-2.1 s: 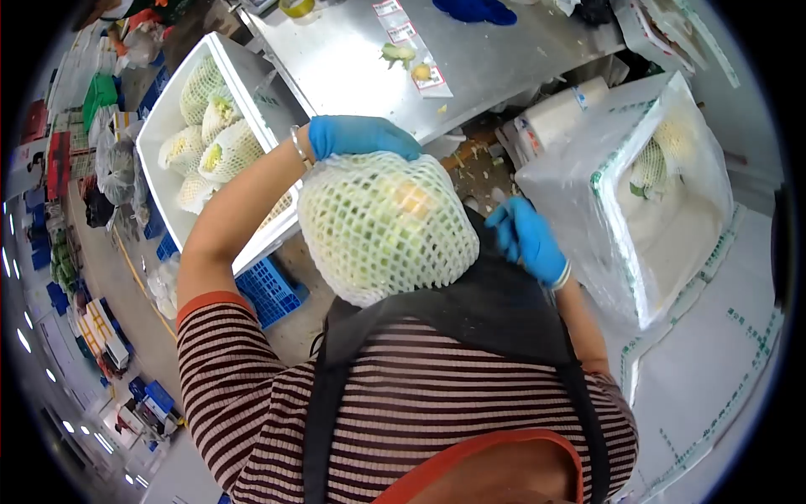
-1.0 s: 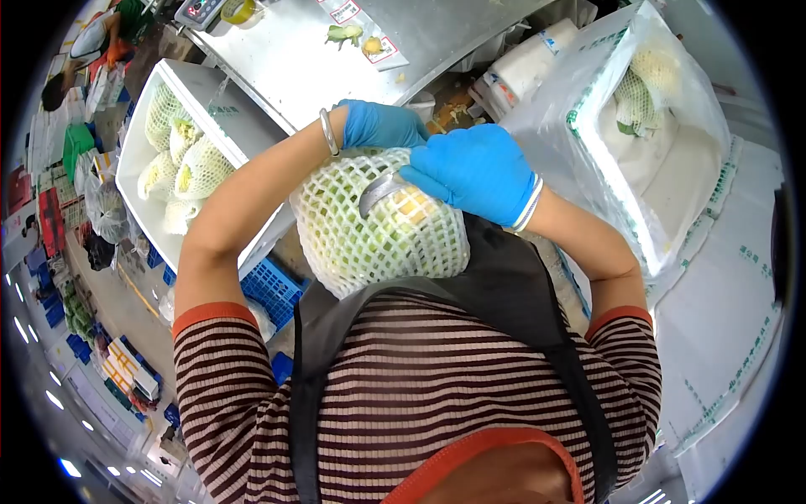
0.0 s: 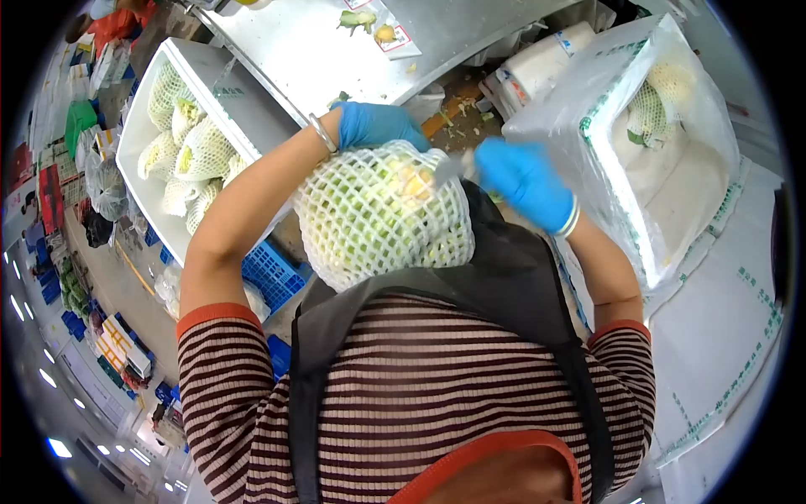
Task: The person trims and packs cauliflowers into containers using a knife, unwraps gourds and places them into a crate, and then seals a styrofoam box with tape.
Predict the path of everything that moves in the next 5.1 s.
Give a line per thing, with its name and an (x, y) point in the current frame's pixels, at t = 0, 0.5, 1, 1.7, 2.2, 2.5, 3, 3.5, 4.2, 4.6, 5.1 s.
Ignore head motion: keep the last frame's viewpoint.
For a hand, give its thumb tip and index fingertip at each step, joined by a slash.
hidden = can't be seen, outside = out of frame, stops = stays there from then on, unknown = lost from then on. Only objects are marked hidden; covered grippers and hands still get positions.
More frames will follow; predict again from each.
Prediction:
curved knife with wooden handle: (458, 166) (424, 176) (459, 149) (469, 208) (285, 136) (211, 117) (146, 104) (121, 166) (138, 135) (124, 130) (542, 108)
cauliflower in foam net: (384, 214) (393, 214) (388, 211) (387, 211) (389, 171) (342, 142) (124, 116) (129, 163) (140, 147) stops
left hand: (416, 156)/(421, 162) (436, 156)/(430, 154) (424, 142)/(415, 151) (409, 152)/(417, 150) (366, 96)/(364, 95) (258, 61)/(274, 57) (148, 142)/(149, 139) (144, 181)/(143, 178) (122, 156)/(118, 150) (117, 160)/(119, 155) outside
right hand: (473, 165)/(471, 177) (447, 175)/(458, 172) (473, 151)/(477, 146) (474, 191)/(486, 198) (449, 138)/(430, 136) (385, 134)/(371, 128) (123, 103)/(127, 99) (130, 167)/(109, 162) (144, 145)/(127, 135) (129, 143)/(115, 119) (509, 67)/(503, 41)

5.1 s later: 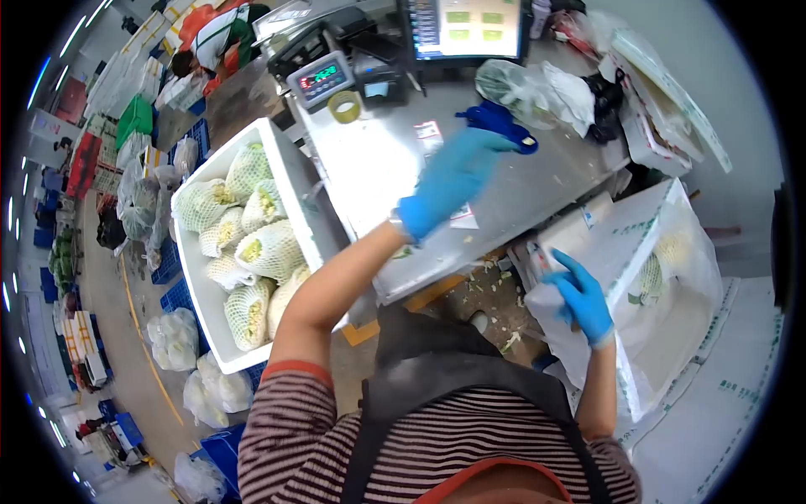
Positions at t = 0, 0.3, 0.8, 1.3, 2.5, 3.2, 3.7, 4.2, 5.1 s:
curved knife with wooden handle: (573, 309) (659, 414) (650, 416) (651, 415) hidden (388, 287) (405, 320) (550, 342) (648, 417)
cauliflower in foam net: (674, 252) (674, 252) (673, 246) (672, 240) (466, 293) (208, 296) (249, 296) (266, 292) (266, 292)
left hand: (493, 158)/(509, 144) (671, 326)/(669, 327) (666, 230)/(663, 239) (670, 234)/(669, 237) (417, 319)/(412, 272) (218, 319)/(189, 310) (238, 296)/(219, 272) (295, 256)/(279, 234) (657, 273)/(651, 253)
right hand: (560, 280)/(557, 254) (668, 401)/(667, 388) (654, 408)/(653, 396) (653, 406)/(651, 395) (511, 310)/(503, 290) (367, 268)/(361, 256) (385, 293)/(380, 277) (540, 340)/(542, 315) (650, 404)/(649, 393)

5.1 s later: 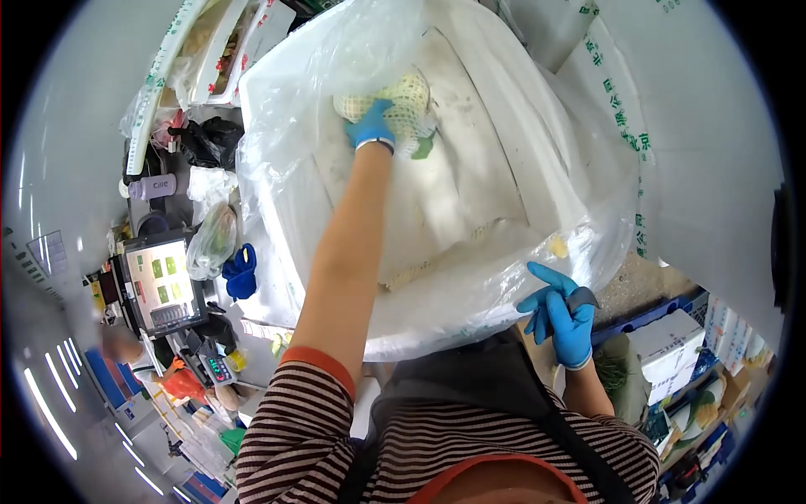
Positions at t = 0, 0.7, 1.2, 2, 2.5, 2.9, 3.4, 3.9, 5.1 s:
curved knife with wooden handle: (577, 304) (522, 362) (419, 413) (339, 437) (332, 434) (360, 437) (421, 401) (307, 413) (340, 418)
leafy cauliflower in foam net: (393, 108) (324, 365) (339, 448) (366, 430) (374, 428) (373, 428) (367, 423) (349, 443) (292, 470)
left hand: (387, 103)/(364, 100) (291, 379)/(266, 336) (306, 463)/(293, 431) (334, 408)/(335, 392) (338, 402)/(340, 388) (343, 408)/(345, 393) (330, 406)/(334, 397) (318, 439)/(329, 425) (303, 476)/(302, 476)
right hand: (550, 291)/(534, 274) (525, 363)/(491, 327) (352, 431)/(341, 400) (340, 436)/(344, 426) (330, 434)/(338, 421) (356, 438)/(368, 431) (394, 385)/(416, 398) (307, 414)/(306, 410) (342, 424)/(334, 409)

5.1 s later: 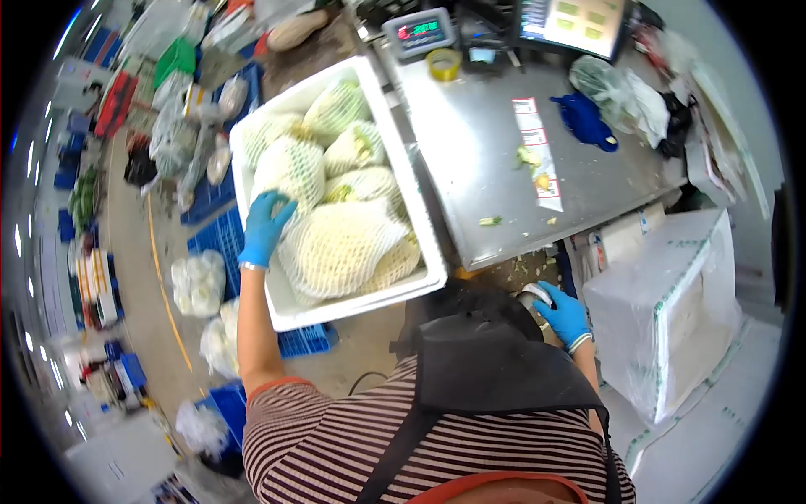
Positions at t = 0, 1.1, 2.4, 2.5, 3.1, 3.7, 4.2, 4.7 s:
curved knife with wooden handle: (539, 295) (690, 411) (685, 383) (688, 385) (687, 381) (711, 323) (678, 344) (710, 340)
white packing paper: (693, 328) (684, 332) (699, 336) (691, 329) (657, 297) (675, 306) stops
light green plastic bottle: hidden hidden hidden hidden hidden (695, 339) (677, 358) (702, 343)
left hand: (292, 206)/(285, 202) (678, 312)/(677, 298) (666, 356)/(659, 352) (679, 315)/(675, 310) (682, 264)/(683, 246) (702, 324)/(698, 315) (675, 363)/(699, 350) (698, 360)/(718, 331)
right hand: (536, 303)/(543, 282) (694, 405)/(692, 393) (688, 378)/(688, 371) (693, 379)/(692, 371) (691, 375)/(687, 370) (713, 324)/(707, 314) (684, 337)/(678, 332) (711, 334)/(706, 329)

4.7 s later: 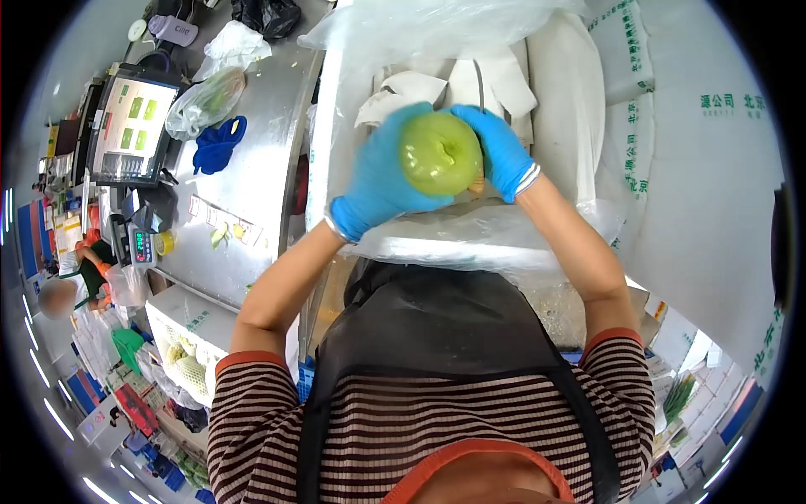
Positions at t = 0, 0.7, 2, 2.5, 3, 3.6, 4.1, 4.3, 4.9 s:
curved knife with wooden handle: (481, 107) (549, 283) hidden hidden hidden hidden hidden hidden (355, 491)
white packing paper: (447, 88) (447, 88) (457, 141) (505, 160) (505, 160) (505, 160) hidden hidden hidden
light green plastic bottle: (441, 154) (626, 282) (540, 409) (524, 417) (493, 416) (468, 429) (444, 457) outside outside
light green plastic bottle: hidden hidden (510, 93) (500, 76) (498, 82) (508, 111) (584, 70) (604, 316) (394, 488)
left hand: (453, 192)/(429, 109) (662, 138)/(647, 141) (499, 220)/(496, 216) (499, 72)/(494, 75) (507, 65)/(509, 69) (509, 61)/(520, 71) (630, 89)/(646, 103) (606, 351)/(608, 345) (413, 502)/(398, 499)
right hand: (462, 104)/(445, 113) (620, 275)/(583, 239) (541, 400)/(536, 374) (531, 412)/(531, 387) (501, 424)/(502, 398) (480, 439)/(486, 411) (436, 474)/(453, 458) (414, 493)/(433, 492) (358, 492)/(371, 487)

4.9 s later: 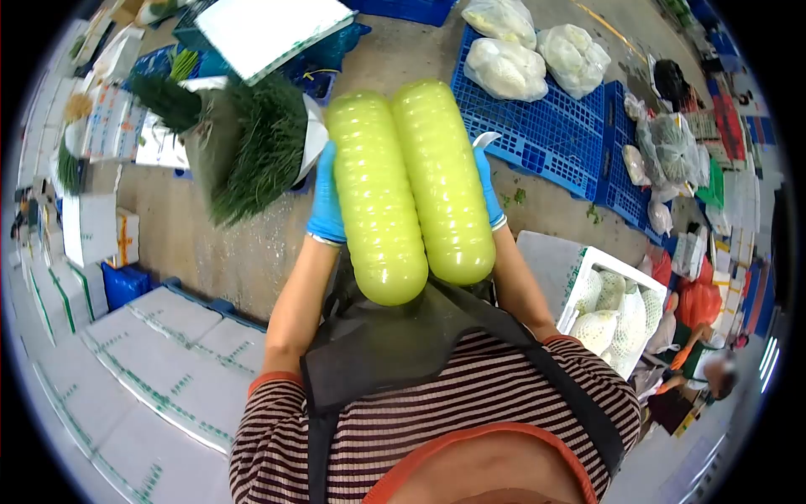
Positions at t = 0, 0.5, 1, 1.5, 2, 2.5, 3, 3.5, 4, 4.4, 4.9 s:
curved knife with wooden handle: (481, 146) (476, 15) outside outside outside outside outside hidden hidden hidden outside
light green plastic bottle: (443, 183) (450, 81) (458, 24) outside (425, 8) outside stops
light green plastic bottle: (377, 198) (390, 48) outside outside (402, 3) (421, 8) stops
dark green plastic bottle: hidden hidden outside outside outside outside outside outside outside (417, 3) outside
left hand: (328, 147)/(370, 140) outside outside outside outside outside outside outside outside outside outside
right hand: (473, 147)/(440, 145) (470, 16)/(446, 19) outside outside outside outside outside outside outside stops

